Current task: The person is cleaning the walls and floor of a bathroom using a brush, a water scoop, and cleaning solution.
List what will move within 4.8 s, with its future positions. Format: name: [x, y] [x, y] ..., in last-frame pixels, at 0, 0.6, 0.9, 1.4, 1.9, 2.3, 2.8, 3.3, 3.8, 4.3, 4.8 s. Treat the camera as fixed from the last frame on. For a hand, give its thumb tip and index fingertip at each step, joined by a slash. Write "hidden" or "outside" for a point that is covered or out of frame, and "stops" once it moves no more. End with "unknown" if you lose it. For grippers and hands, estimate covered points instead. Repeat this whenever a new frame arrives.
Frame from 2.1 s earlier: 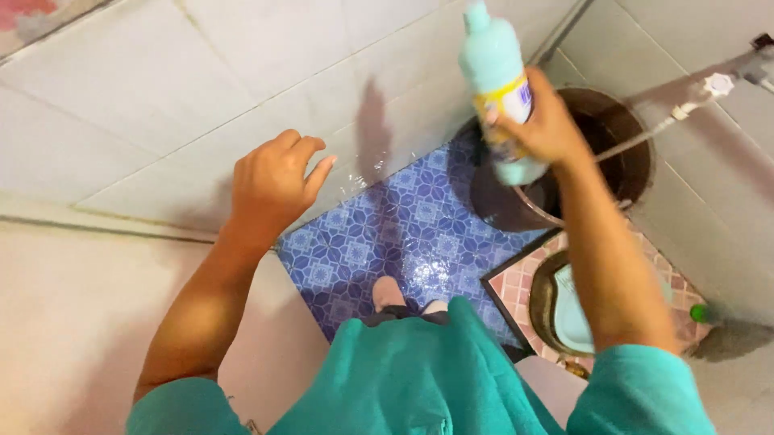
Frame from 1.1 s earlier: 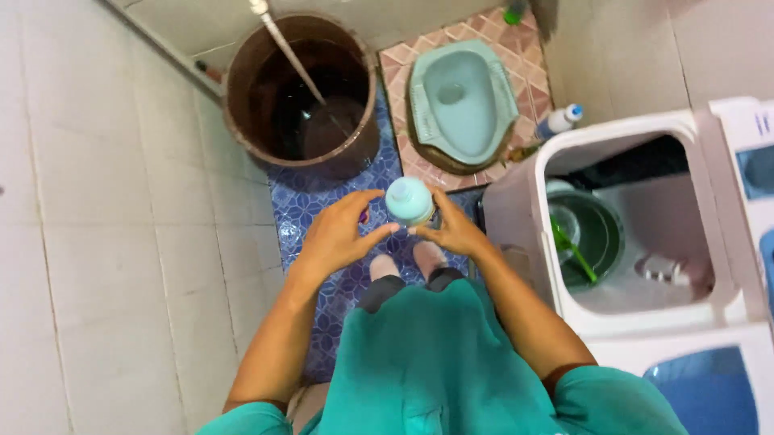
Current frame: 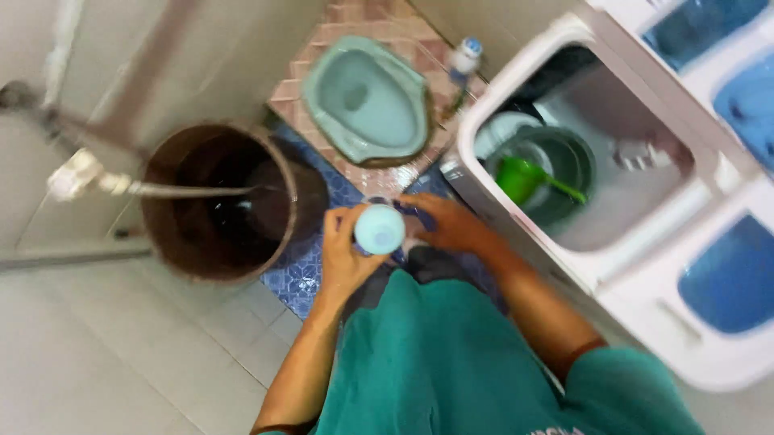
mint-green cleaner bottle: [380, 230] [480, 196] [543, 153] [559, 136] [561, 134] [507, 126] [345, 115] [311, 157] [311, 169] [295, 172] [279, 155]
purple bottle cap: hidden [446, 157] [513, 118] hidden hidden hidden hidden hidden hidden hidden hidden
green plastic water scoop: [527, 180] [527, 180] [527, 180] [520, 185] [532, 166] [570, 160] [487, 12] [403, 107] [422, 58] [342, 29] [352, 84]
left hand: [389, 248]/[366, 208] [476, 222]/[488, 166] [537, 180]/[555, 123] [550, 166]/[558, 111] [559, 165]/[556, 110] [508, 163]/[497, 96] [366, 137]/[326, 89] [332, 174]/[293, 139] [324, 186]/[294, 161] [306, 186]/[276, 164] [294, 169]/[259, 147]
right hand: [411, 234]/[400, 201] [480, 223]/[494, 175] [550, 170]/[562, 153] [535, 193]/[533, 189] [529, 201]/[525, 201] [586, 204]/[585, 213] [503, 108]/[500, 96] [401, 128]/[392, 135] [408, 86]/[411, 87] [348, 68]/[353, 60] [370, 130]/[370, 118]

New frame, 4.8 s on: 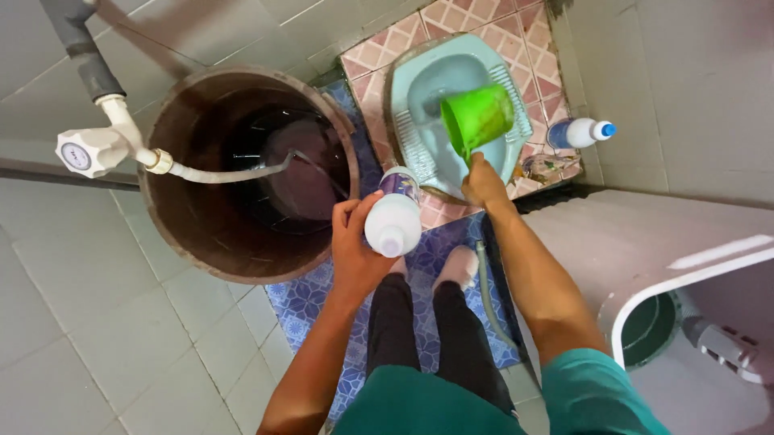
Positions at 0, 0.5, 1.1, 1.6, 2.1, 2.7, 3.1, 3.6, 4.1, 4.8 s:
mint-green cleaner bottle: [394, 215] [419, 229] [462, 232] [493, 234] [503, 231] [464, 231] [438, 223] [399, 236] [392, 246] [429, 266]
green plastic water scoop: [476, 120] [557, 148] outside [623, 284] [584, 284] [624, 292] outside [495, 195] [559, 99] outside
left hand: [403, 238]/[376, 196] [431, 247]/[404, 207] [468, 254]/[456, 206] [500, 259]/[486, 211] [511, 257]/[494, 211] [478, 255]/[453, 209] [448, 251]/[424, 204] [419, 257]/[382, 212] [408, 268]/[378, 229] [440, 292]/[419, 243]
right hand: [468, 180]/[473, 164] [514, 210]/[527, 195] [731, 373]/[746, 360] [638, 312]/[627, 323] [598, 302]/[596, 333] [634, 327]/[627, 327] [696, 389]/[714, 358] [482, 223]/[477, 219] [509, 165]/[528, 138] [675, 346]/[701, 323]

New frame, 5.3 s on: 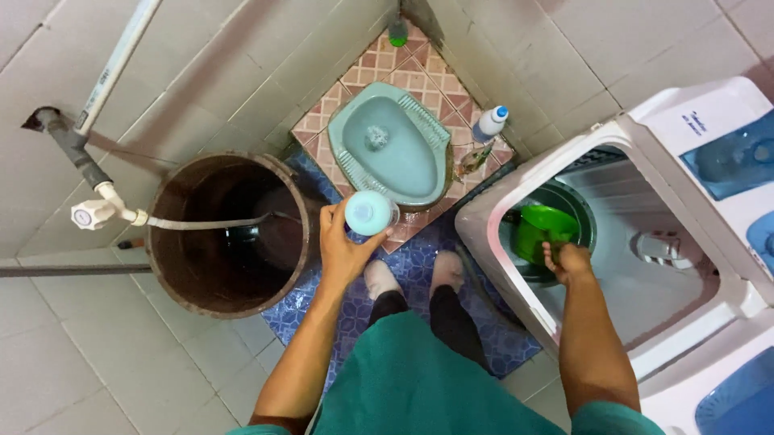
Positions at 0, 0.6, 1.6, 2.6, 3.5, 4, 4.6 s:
mint-green cleaner bottle: [370, 213] [400, 197] [486, 123] [405, 110] [416, 146] [478, 164] [494, 125]
purple bottle cap: hidden [371, 205] [341, 221] [322, 228] [320, 242] stops
green plastic water scoop: [544, 234] [524, 237] [524, 237] hidden hidden hidden hidden
left hand: [389, 235]/[356, 197] [414, 222]/[390, 179] [359, 218]/[354, 206] [339, 222]/[332, 214] [335, 231]/[331, 225] stops
right hand: [556, 245]/[550, 242] [412, 243]/[437, 189] [466, 142]/[487, 119] [394, 122]/[396, 96] [406, 161]/[411, 141] [458, 175]/[463, 162] [471, 128]/[485, 122]

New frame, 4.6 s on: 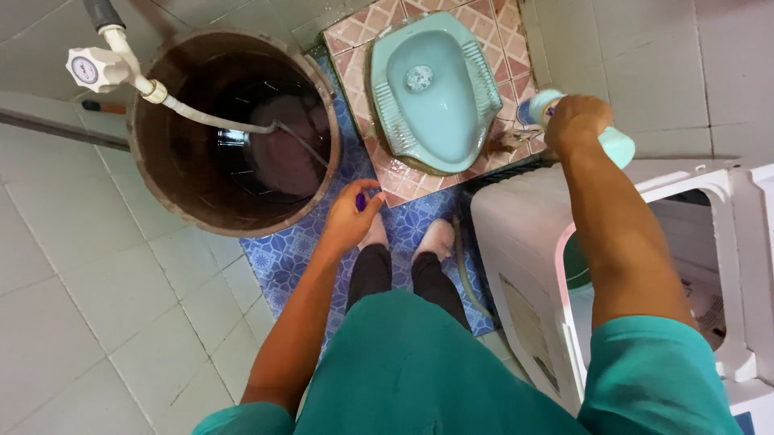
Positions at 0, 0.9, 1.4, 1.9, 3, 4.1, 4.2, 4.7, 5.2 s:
mint-green cleaner bottle: [580, 127] [547, 99] [522, 105] [556, 145] [556, 122] [503, 163] [498, 161] [473, 176] [463, 179]
purple bottle cap: [360, 201] [367, 196] [363, 198] [365, 199] [365, 201] hidden hidden [459, 147] [475, 169]
left hand: [383, 195]/[376, 186] [385, 190]/[385, 182] [387, 196]/[380, 185] [388, 196]/[382, 184] [389, 197]/[383, 186] [363, 191]/[377, 182] [367, 185]/[381, 174] [469, 162]/[477, 130] [459, 185]/[513, 171]
right hand: [556, 121]/[570, 119] [530, 111]/[539, 86] [509, 109]/[518, 96] [540, 145]/[545, 139] [539, 120]/[547, 115] [481, 154]/[513, 150] [470, 159]/[505, 152] [447, 198]/[493, 167] [442, 194]/[482, 165]

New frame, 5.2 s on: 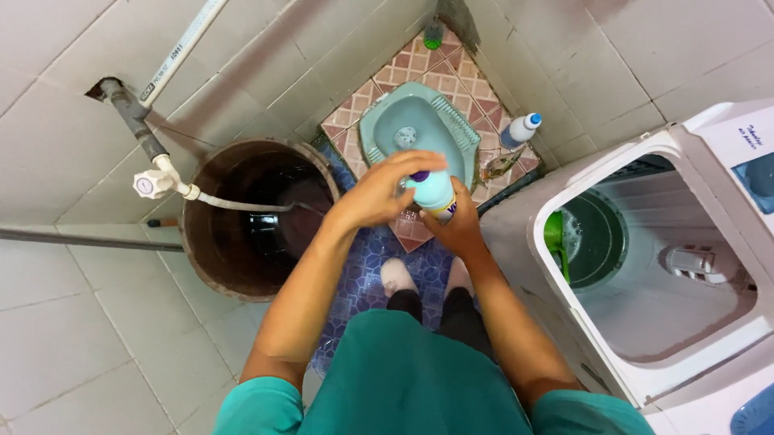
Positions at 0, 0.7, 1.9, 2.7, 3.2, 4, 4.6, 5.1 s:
mint-green cleaner bottle: [435, 193] [427, 199] [417, 221] stops
purple bottle cap: [420, 174] [416, 183] hidden [416, 221] stops
toilet brush with green and grey bristles: [434, 27] [434, 27] [434, 27] [434, 27] [434, 27] [434, 27] [434, 27] outside
left hand: [412, 190]/[445, 166] [424, 192]/[416, 180] [419, 240]/[420, 229] [414, 238]/[411, 226] [412, 210]/[415, 196] [427, 68]/[429, 61] outside outside
right hand: [420, 210]/[446, 178] [422, 219]/[437, 185] [419, 241]/[422, 218] [420, 239]/[425, 216] [426, 212]/[431, 195] outside outside outside

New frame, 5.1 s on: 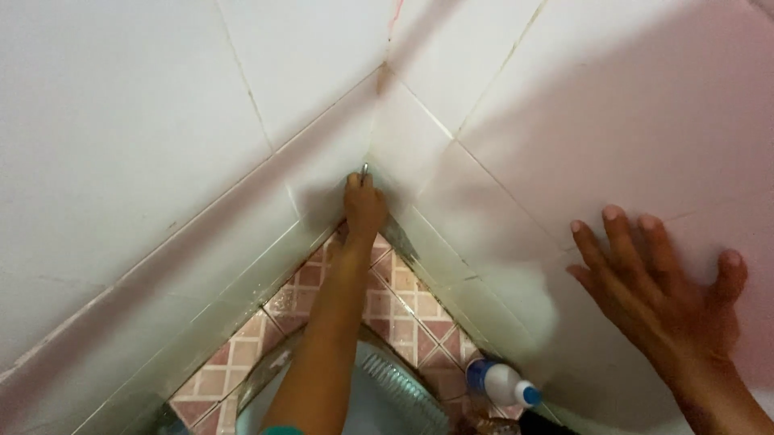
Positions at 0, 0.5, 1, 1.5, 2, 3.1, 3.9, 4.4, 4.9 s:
toilet brush with green and grey bristles: [364, 179] [356, 271] outside outside outside outside outside outside outside
left hand: [371, 189]/[369, 182] [336, 254]/[328, 252] outside outside outside unknown
right hand: [729, 259]/[643, 220] [555, 270]/[567, 226] outside outside outside outside outside outside unknown

